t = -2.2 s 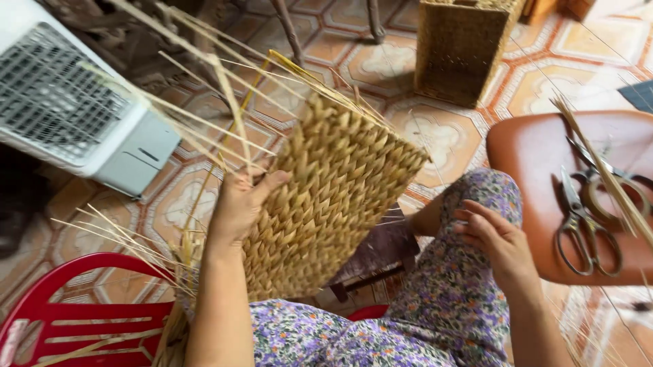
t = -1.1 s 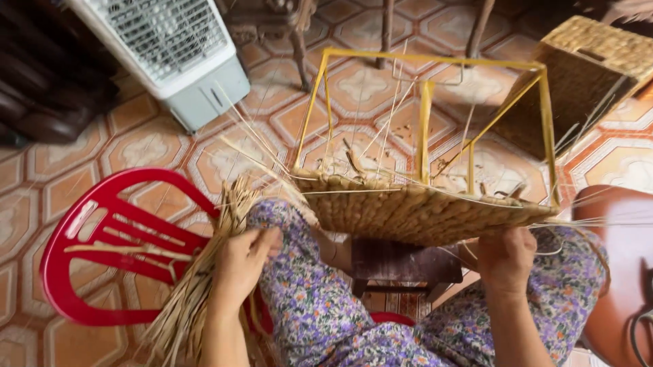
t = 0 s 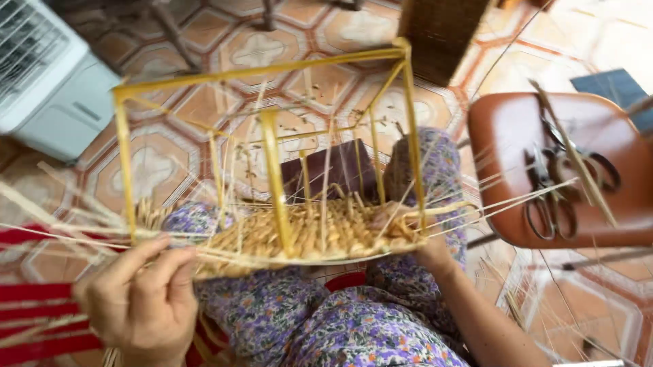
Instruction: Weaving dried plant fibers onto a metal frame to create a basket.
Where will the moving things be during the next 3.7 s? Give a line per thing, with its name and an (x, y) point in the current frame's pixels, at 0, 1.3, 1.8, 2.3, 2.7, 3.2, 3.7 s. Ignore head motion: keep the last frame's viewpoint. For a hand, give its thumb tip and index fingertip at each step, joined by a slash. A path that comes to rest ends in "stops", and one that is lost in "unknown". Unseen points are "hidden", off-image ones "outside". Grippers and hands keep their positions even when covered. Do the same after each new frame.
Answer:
yellow metal basket frame with woven panel: (281, 183) (295, 202) (274, 211) (274, 207) (261, 202) (260, 203) (268, 184)
large scissors with dark bronze handles: (544, 199) (544, 199) (473, 237) (364, 295) (344, 268) (327, 286) (343, 248)
left hand: (201, 253)/(182, 250) (199, 250)/(203, 235) (213, 287)/(205, 271) (215, 276)/(206, 269) (217, 287)/(209, 280) (194, 276)/(193, 267) (154, 268)/(145, 275)
right hand: (400, 232)/(395, 220) (557, 204)/(555, 196) unknown

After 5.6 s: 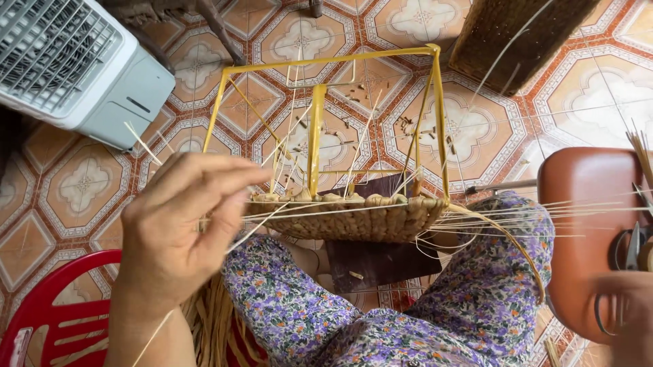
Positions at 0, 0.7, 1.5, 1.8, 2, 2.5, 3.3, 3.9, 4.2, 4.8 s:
yellow metal basket frame with woven panel: (329, 163) (325, 82) (363, 155) (360, 152) (356, 141) (374, 179) (279, 88) (326, 99) (356, 120) (363, 158)
small dark wooden stool: (380, 245) (380, 245) (380, 245) (380, 245) (380, 245) (378, 236) (361, 177) (365, 186) (362, 182) (339, 165)
left hand: (275, 213)/(283, 195) (241, 18)/(237, 25) (244, 214)/(231, 201) (266, 182)/(261, 181) (252, 175)/(249, 177) (230, 198)/(241, 192) (42, 159)/(74, 162) (164, 165)/(179, 168) (202, 179)/(215, 179) (226, 201)/(241, 208)

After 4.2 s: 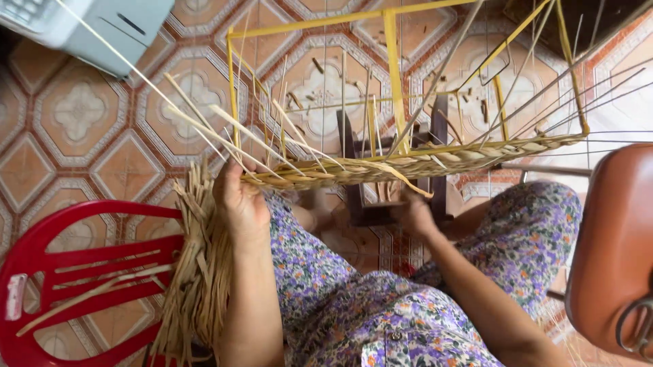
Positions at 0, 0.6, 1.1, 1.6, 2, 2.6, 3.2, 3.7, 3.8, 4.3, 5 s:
yellow metal basket frame with woven panel: (408, 117) (403, 153) (396, 166) (381, 179) (381, 192) (388, 180) (389, 174) (399, 182) (401, 182) (408, 181) (397, 184)
small dark wooden stool: (394, 168) (372, 158) stops
left hand: (230, 163)/(244, 164) (252, 185)/(267, 193) (252, 200)/(271, 198) (288, 233)/(273, 213) (286, 204)/(288, 210) (269, 195)/(275, 200) (287, 200)/(294, 200) (309, 241)/(307, 226) (318, 235)/(309, 220) (318, 207)/(317, 210) (320, 205)/(327, 212)
right hand: (398, 204)/(403, 192) (513, 194)/(524, 178) (492, 202)/(507, 180) (392, 259)/(389, 235) (288, 292)/(281, 290) (326, 129)/(320, 152) (419, 218)/(400, 182) (311, 221)/(312, 209) (314, 211)/(316, 205) (323, 180)/(324, 192) (370, 238)/(368, 221)

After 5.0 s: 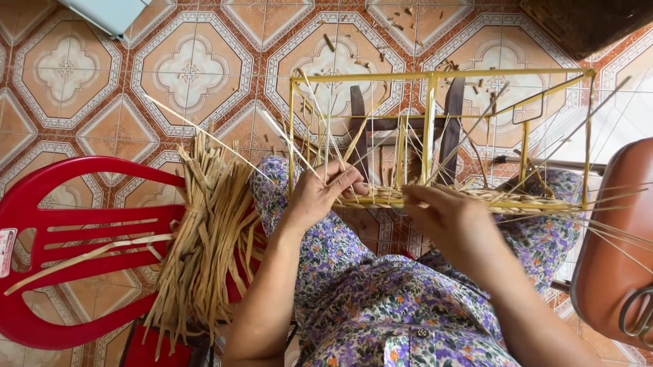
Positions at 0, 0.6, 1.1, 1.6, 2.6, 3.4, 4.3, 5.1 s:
yellow metal basket frame with woven panel: (434, 158) (431, 161) (431, 160) (433, 151) (427, 151) (418, 140) (425, 147) (423, 144)
left hand: (354, 175)/(359, 183) (362, 182)/(368, 165) (373, 184)/(377, 187) (372, 150)/(364, 135) (374, 162)/(389, 132) (355, 178)/(363, 184) (363, 199)/(355, 196) (364, 197)/(363, 186)
right hand: (409, 206)/(405, 191) (374, 161)/(369, 158) (381, 125)/(373, 123) (410, 132)/(402, 117) (326, 189)/(331, 172) (370, 173)/(393, 159) (398, 196)/(401, 190) (407, 198)/(423, 194)

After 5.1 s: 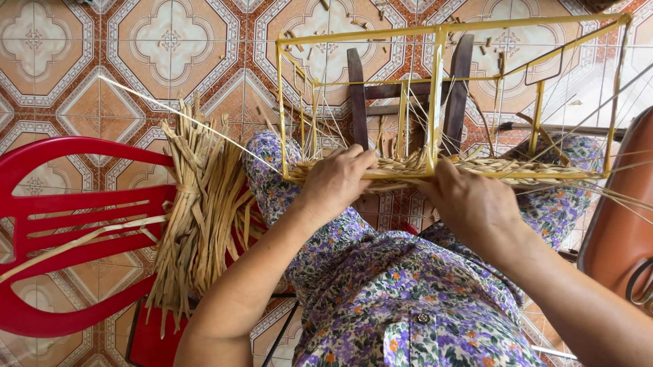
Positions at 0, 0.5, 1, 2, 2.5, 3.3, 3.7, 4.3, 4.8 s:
yellow metal basket frame with woven panel: (439, 122) (433, 124) (437, 124) (449, 121) (445, 131) (433, 138) (437, 131) (433, 139) (427, 141)
left hand: (372, 181)/(372, 169) (381, 177)/(374, 180) (371, 101)/(376, 114) (278, 166)/(278, 158) (455, 207)/(461, 178) (451, 161)/(453, 160) (451, 182)/(449, 173) (481, 168)/(480, 173) (494, 196)/(479, 178)
right hand: (420, 184)/(438, 179) (418, 185)/(431, 195) (432, 222)/(432, 209) (451, 206)/(446, 187) (477, 213)/(481, 197) (470, 142)/(478, 116) (483, 156)/(513, 112) (509, 171)/(515, 158) (504, 163)/(509, 150)

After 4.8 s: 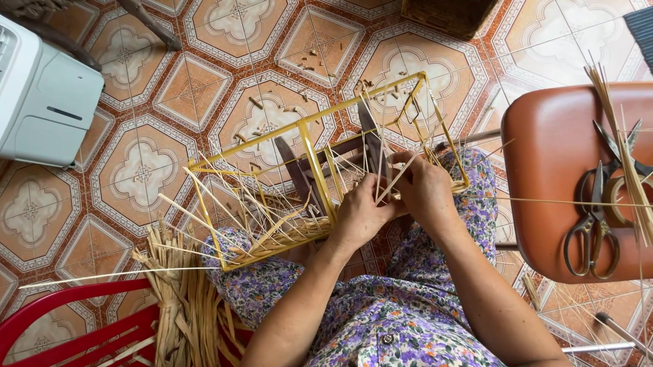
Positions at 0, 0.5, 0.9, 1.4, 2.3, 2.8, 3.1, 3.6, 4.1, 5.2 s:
yellow metal basket frame with woven panel: (329, 181) (330, 181) (328, 182) (320, 184) (318, 181) (321, 179) (320, 177) (323, 195) (335, 211) (332, 206)
left hand: (403, 203)/(388, 192) (395, 190)/(395, 198) (408, 204)/(402, 195) (390, 177)/(402, 184) (417, 202)/(417, 196) (407, 211)/(414, 205) (402, 212)/(411, 206) (410, 206)/(413, 202) (414, 209)/(418, 205) (418, 214)/(420, 207)
right hand: (395, 174)/(396, 161) (407, 165)/(408, 152) (410, 161)/(408, 161) (451, 199)/(450, 192) (425, 196)/(427, 201) (427, 214)/(425, 217) (426, 213)/(427, 215) (382, 170)/(387, 170) (403, 176)/(401, 170) (385, 176)/(385, 172)

